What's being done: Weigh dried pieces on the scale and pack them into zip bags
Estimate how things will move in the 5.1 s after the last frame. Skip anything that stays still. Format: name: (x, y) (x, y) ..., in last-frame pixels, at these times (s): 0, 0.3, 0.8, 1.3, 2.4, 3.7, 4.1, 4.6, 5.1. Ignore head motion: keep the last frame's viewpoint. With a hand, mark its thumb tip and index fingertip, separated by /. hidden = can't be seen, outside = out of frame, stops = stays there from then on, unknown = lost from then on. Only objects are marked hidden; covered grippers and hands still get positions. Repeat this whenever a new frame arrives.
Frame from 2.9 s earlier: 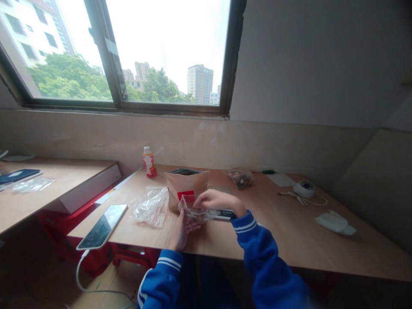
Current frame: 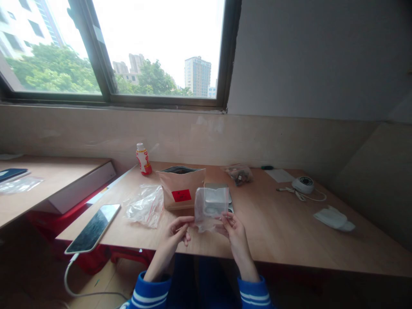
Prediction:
clear zip bag with red seal: (211, 209) (199, 212) (137, 201) (145, 205) stops
clear zip bag with red seal: hidden hidden hidden (238, 173) (209, 237) (213, 214) (208, 203) (198, 208) (194, 207)
left hand: (191, 223)/(193, 219) (185, 219)/(185, 214) (130, 200)/(114, 194) (146, 207)/(148, 202) (206, 229)/(206, 233) (205, 226)/(211, 236) (203, 218)/(206, 210) (201, 216)/(201, 208) (199, 215)/(198, 209)
right hand: (222, 216)/(222, 215) (213, 219)/(213, 218) (229, 193)/(226, 191) (238, 182)/(237, 179) (234, 244)/(226, 249) (234, 201)/(229, 201) (221, 190)/(218, 189) (206, 206)/(197, 204) unknown

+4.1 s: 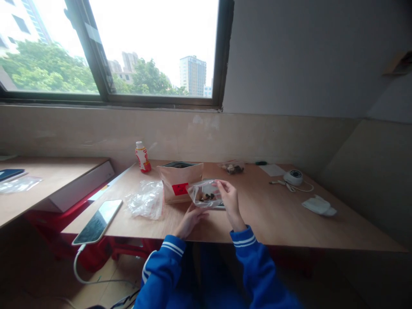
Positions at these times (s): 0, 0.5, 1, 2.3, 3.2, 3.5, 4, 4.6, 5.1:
clear zip bag with red seal: (205, 195) (197, 200) stops
black dried piece: hidden hidden hidden hidden (187, 190) (177, 153) hidden hidden hidden
left hand: (202, 208)/(204, 202) (199, 207)/(199, 201) (197, 207)/(196, 202) (196, 205)/(197, 199) (196, 205)/(195, 198) (196, 205)/(195, 196) (197, 205)/(195, 196) (196, 206)/(195, 204) unknown
right hand: (217, 182)/(214, 182) (204, 198)/(196, 196) unknown

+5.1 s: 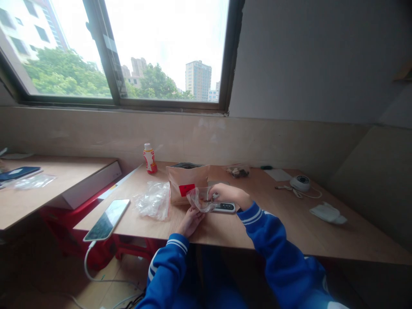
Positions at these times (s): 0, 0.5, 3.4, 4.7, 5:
small dark dried piece: (210, 198) (212, 190) hidden hidden hidden
right hand: (215, 202)/(208, 202) (213, 193)/(207, 195) (201, 204)/(195, 206) (198, 202)/(196, 202) (204, 189)/(200, 188)

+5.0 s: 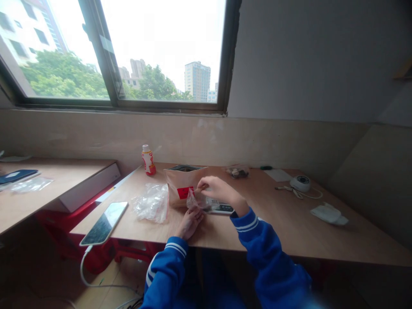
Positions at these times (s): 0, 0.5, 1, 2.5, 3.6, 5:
clear zip bag with red seal: (198, 202) (196, 201) (200, 206) (201, 205) (203, 204) (153, 199)
left hand: (200, 208)/(198, 203) (200, 208)/(199, 203) (198, 207)/(199, 204) (197, 205)/(200, 201) (189, 198)/(191, 194) (154, 201)/(154, 198)
right hand: (202, 191)/(199, 190) (199, 173)/(192, 172) (210, 210)/(205, 215) (207, 197)/(209, 189) (209, 212)/(206, 213) unknown

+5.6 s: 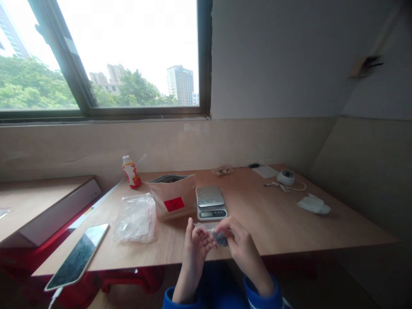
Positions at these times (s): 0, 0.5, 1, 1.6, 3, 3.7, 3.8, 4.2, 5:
clear zip bag of mixed dried slices: (214, 235) (208, 217) (209, 219) (208, 215) (212, 225) (215, 226) (215, 227) (216, 226) (215, 217)
left hand: (196, 219)/(208, 231) (222, 240)/(227, 239) (216, 243)/(228, 232) (214, 224)/(217, 231) (222, 224)/(224, 232) (217, 224)/(219, 237) (217, 224)/(219, 237) (218, 225)/(218, 237) (202, 228)/(206, 219)
right hand: (223, 227)/(218, 235) (222, 225)/(219, 225) (216, 225)/(214, 224) (220, 223)/(214, 223) (225, 227)/(219, 228) (221, 228)/(217, 230) (221, 227)/(217, 229) (221, 228)/(216, 228) (228, 196)/(225, 199)

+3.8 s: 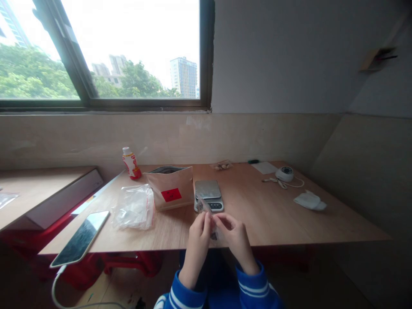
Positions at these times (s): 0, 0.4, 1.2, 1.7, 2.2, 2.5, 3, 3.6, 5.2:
clear zip bag of mixed dried slices: (206, 215) (206, 214) (207, 205) (193, 204) (189, 206) (190, 208) (187, 207) (188, 207) (195, 205)
dark and tan dried slices: hidden hidden (206, 209) (195, 205) (193, 203) (193, 197) (184, 171) hidden hidden
left hand: (211, 214)/(212, 227) (211, 215)/(211, 226) (196, 218)/(201, 210) (192, 213)/(192, 205) (188, 213)/(189, 205) (185, 212)/(189, 207) (185, 212)/(189, 206) (184, 212)/(189, 205) (188, 216)/(185, 205)
right hand: (215, 217)/(211, 219) (214, 218)/(210, 218) (223, 188)/(220, 191) (198, 201)/(189, 201) (193, 211)/(184, 203) (193, 202)/(193, 195) (186, 171)/(185, 166) (166, 176)/(163, 169) unknown

